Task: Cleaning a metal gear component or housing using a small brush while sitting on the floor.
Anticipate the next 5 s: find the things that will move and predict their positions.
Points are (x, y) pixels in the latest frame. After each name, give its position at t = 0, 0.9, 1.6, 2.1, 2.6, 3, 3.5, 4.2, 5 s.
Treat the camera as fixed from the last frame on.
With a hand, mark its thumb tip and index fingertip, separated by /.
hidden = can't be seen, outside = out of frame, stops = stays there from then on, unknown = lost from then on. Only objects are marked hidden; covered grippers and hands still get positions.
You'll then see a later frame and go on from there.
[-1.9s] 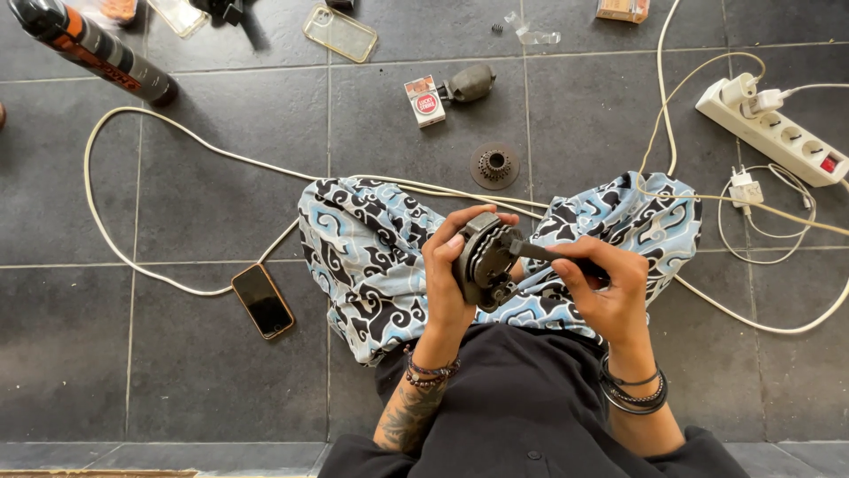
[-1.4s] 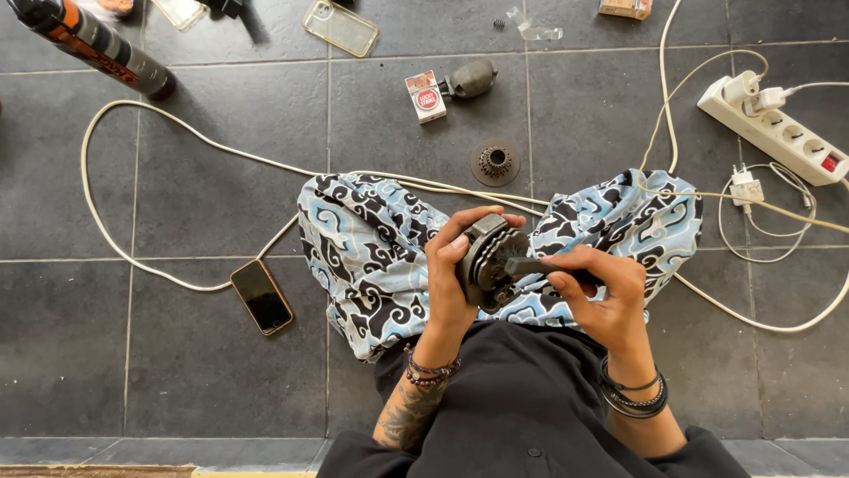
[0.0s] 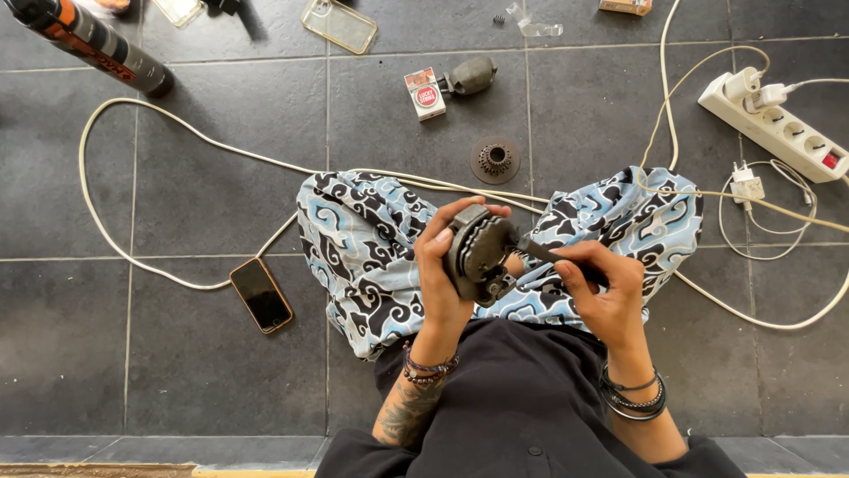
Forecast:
grey metal gear housing: (480, 255) (485, 254) (492, 255) (479, 253) (492, 264) (517, 263) (504, 240) (491, 251) (498, 248)
black cleaning brush: (557, 259) (536, 278) (539, 275) (567, 237) (548, 263) (563, 276) (556, 276) (565, 267) (553, 264)
left hand: (446, 231)/(481, 199) (453, 233)/(485, 198) (464, 236)/(500, 202) (450, 223)/(486, 197) (466, 232)/(497, 207) (501, 237)/(552, 224) (443, 224)/(502, 185) (439, 224)/(506, 197) (488, 248)/(509, 197)
right hand: (556, 257)/(553, 255) (531, 278)/(528, 271) (533, 272)/(530, 268) (568, 270)/(545, 245) (496, 305)/(507, 290) (507, 281)/(542, 229) (531, 244)/(564, 205) (576, 280)/(555, 269) (527, 254)/(561, 257)

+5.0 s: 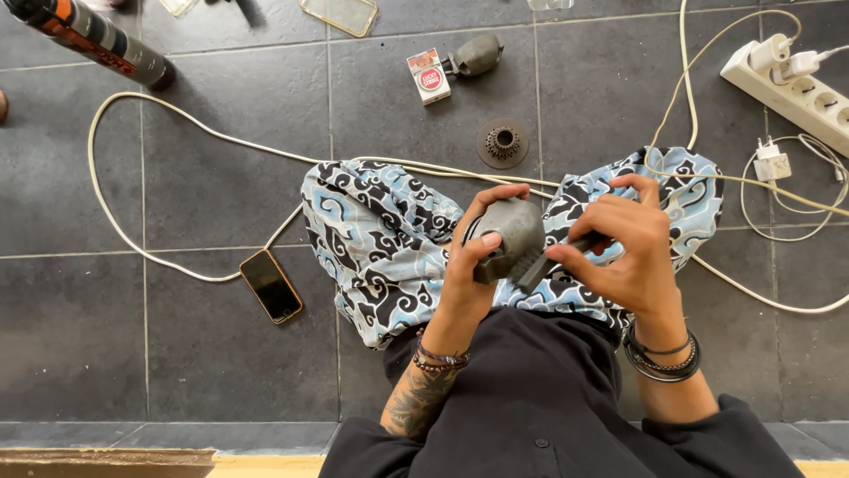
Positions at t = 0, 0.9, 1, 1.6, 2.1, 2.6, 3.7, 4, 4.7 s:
grey metal gear housing: (505, 239) (506, 247) (507, 249) (506, 253) (504, 252) (501, 253) (501, 255) stops
black cleaning brush: (564, 254) (556, 262) (560, 265) (572, 251) (576, 244) (583, 235) (574, 247) (579, 240) (572, 254)
left hand: (495, 239)/(517, 185) (491, 248)/(521, 199) (492, 252)/(519, 201) (489, 257)/(520, 205) (490, 256)/(519, 203) (490, 262)/(521, 205) (496, 260)/(523, 206) (493, 268)/(522, 213) (496, 270)/(525, 216)
right hand: (537, 244)/(573, 246) (527, 263)/(563, 258) (531, 261)/(566, 256) (552, 241)/(584, 239) (555, 239)/(584, 239) (566, 228)/(595, 229) (556, 241)/(584, 239) (566, 233)/(592, 231) (559, 246)/(586, 243)

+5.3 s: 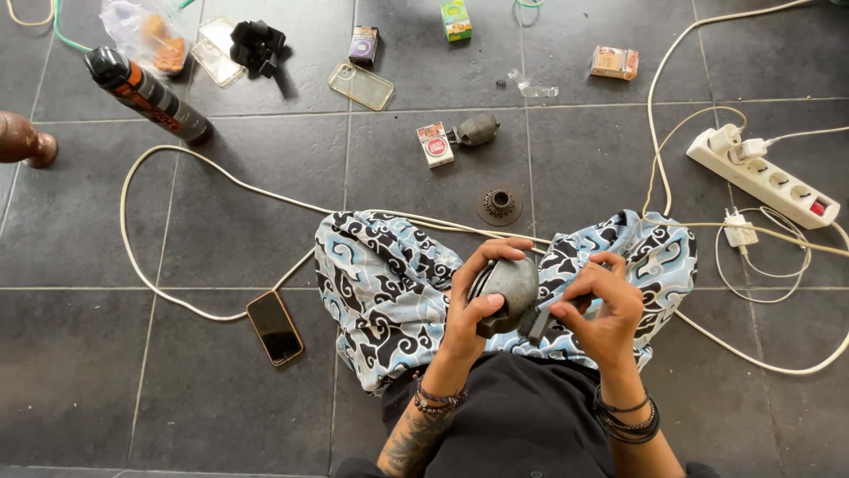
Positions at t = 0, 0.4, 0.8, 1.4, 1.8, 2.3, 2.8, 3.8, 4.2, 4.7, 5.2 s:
grey metal gear housing: (504, 295) (504, 298) (503, 300) (502, 301) (503, 303) (506, 305) (527, 319) (496, 329) (501, 359) (515, 375) (514, 367)
black cleaning brush: (557, 308) (565, 297) (568, 289) (565, 295) (570, 282) (577, 284) (577, 310) (608, 359) (612, 411) (594, 391) (599, 375)
left hand: (503, 303)/(525, 259) (502, 307)/(524, 259) (502, 308)/(525, 262) (502, 308)/(523, 264) (502, 310)/(524, 264) (478, 302)/(517, 234) (517, 318)/(544, 248) (453, 292)/(517, 287) (456, 320)/(519, 314) (458, 356)/(523, 313) (451, 340)/(533, 307)
right hand: (540, 306)/(561, 303) (550, 288)/(569, 290) (558, 280)/(573, 285) (555, 286)/(570, 288) (561, 272)/(578, 277) (559, 276)/(584, 275) (561, 298)/(588, 299) (625, 370)/(589, 338) (617, 425)/(589, 386) (587, 401)/(578, 377) (611, 385)/(598, 371)

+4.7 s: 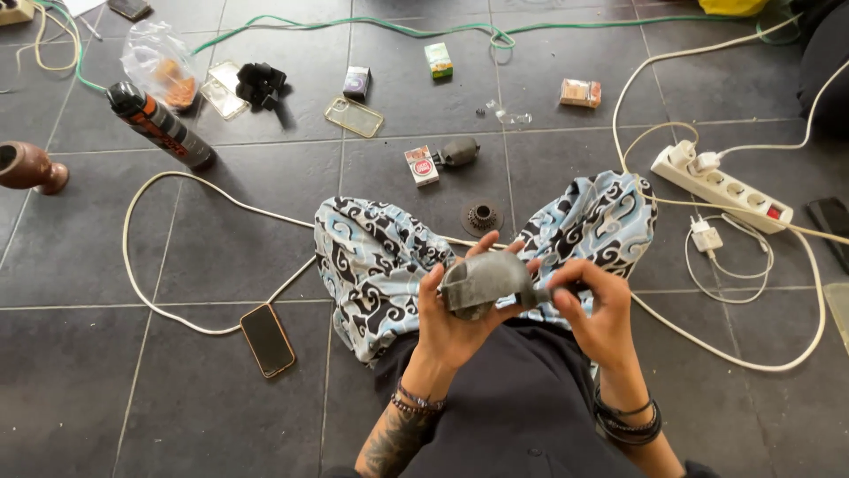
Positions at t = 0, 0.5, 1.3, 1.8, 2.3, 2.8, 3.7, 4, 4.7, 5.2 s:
grey metal gear housing: (487, 283) (480, 256) (474, 258) (455, 250) (475, 250) (463, 257) (472, 273) (460, 269) (471, 275) (479, 259)
black cleaning brush: (560, 291) (563, 275) (542, 276) (526, 279) (545, 280) (521, 289) (530, 297) (513, 302) (518, 324) (515, 310)
left hand: (432, 262)/(492, 230) (422, 232)/(494, 198) (426, 247)/(462, 205) (438, 261)/(454, 196) (462, 264)/(484, 195) (442, 278)/(461, 207) (461, 299)/(474, 227) (451, 296)/(460, 221) (456, 302)/(472, 229) (460, 271)/(472, 216)
right hand: (551, 293)/(547, 288) (572, 278)/(563, 276) (550, 284)/(542, 270) (533, 289)/(536, 282) (551, 292)/(547, 261) (531, 306)/(523, 280) (531, 308)/(526, 282) (526, 311)/(513, 289) (535, 318)/(514, 313) (526, 312)/(507, 303)

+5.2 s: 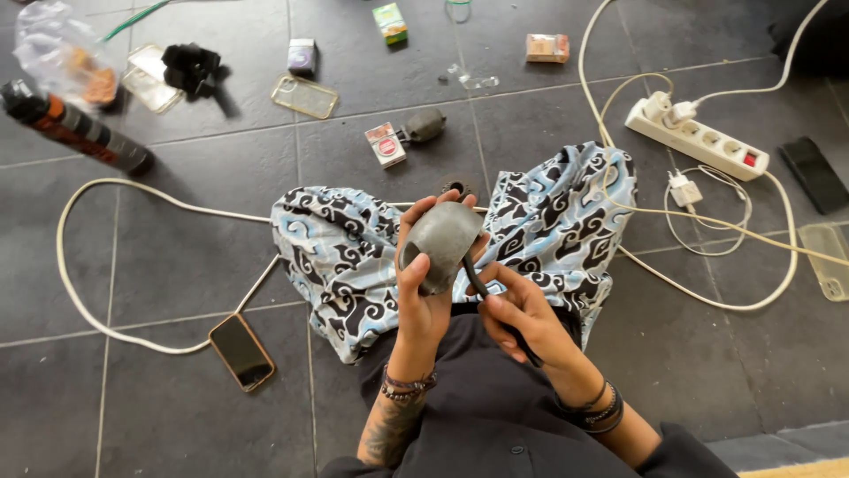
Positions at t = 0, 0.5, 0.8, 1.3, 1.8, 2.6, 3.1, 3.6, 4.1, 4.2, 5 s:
grey metal gear housing: (440, 244) (430, 249) (442, 256) (441, 256) (438, 260) (429, 251) (414, 238) (441, 257) (429, 255) (413, 248) (426, 247)
black cleaning brush: (486, 295) (482, 286) (502, 293) (511, 272) (508, 277) (503, 274) (485, 277) (517, 272) (500, 280) (486, 281) (502, 305)
left hand: (421, 258)/(430, 202) (411, 260)/(423, 202) (408, 255)/(445, 210) (401, 248)/(446, 209) (396, 254)/(446, 214) (386, 245)/(433, 203) (361, 231)/(400, 189) (379, 259)/(442, 183) (409, 293)/(437, 201) (381, 274)/(411, 199) (397, 262)/(428, 197)
right hand: (496, 295)/(477, 289) (494, 286)/(468, 288) (515, 287)/(485, 301) (512, 285)/(508, 261) (513, 289)/(511, 273) (511, 287)/(509, 269) (513, 292)/(509, 274) (526, 281)/(523, 262) (511, 295)/(510, 278) (507, 300)/(509, 283) (513, 310)/(512, 297)

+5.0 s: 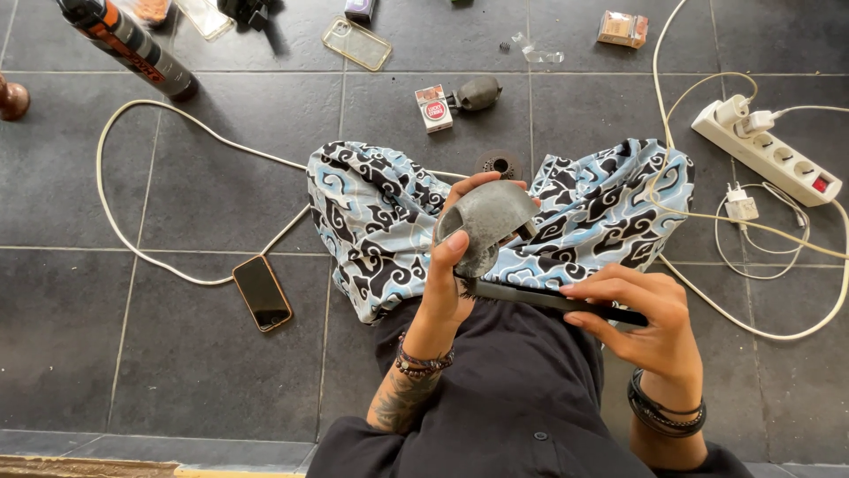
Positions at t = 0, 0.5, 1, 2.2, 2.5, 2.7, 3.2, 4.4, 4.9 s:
grey metal gear housing: (487, 227) (499, 234) (515, 244) (557, 244) (556, 237) (558, 239) (565, 250) stops
black cleaning brush: (552, 300) (565, 268) (619, 266) (680, 278) (676, 270) (679, 271) (693, 298) (695, 300) (702, 300)
left hand: (457, 238)/(495, 175) (481, 257)/(509, 180) (443, 207)/(516, 178) (535, 262)/(511, 195) (495, 308)/(480, 237) (554, 289)/(496, 196) (470, 212)/(436, 179) (572, 294)/(484, 161) (429, 210)/(345, 166)
right hand: (563, 308)/(565, 294) (593, 275)/(596, 251) (548, 279)/(537, 193) (615, 240)/(568, 225) (614, 235)/(573, 221) (618, 232)/(575, 220) (585, 262)/(615, 258) (631, 260)/(587, 226) (641, 261)/(587, 227)

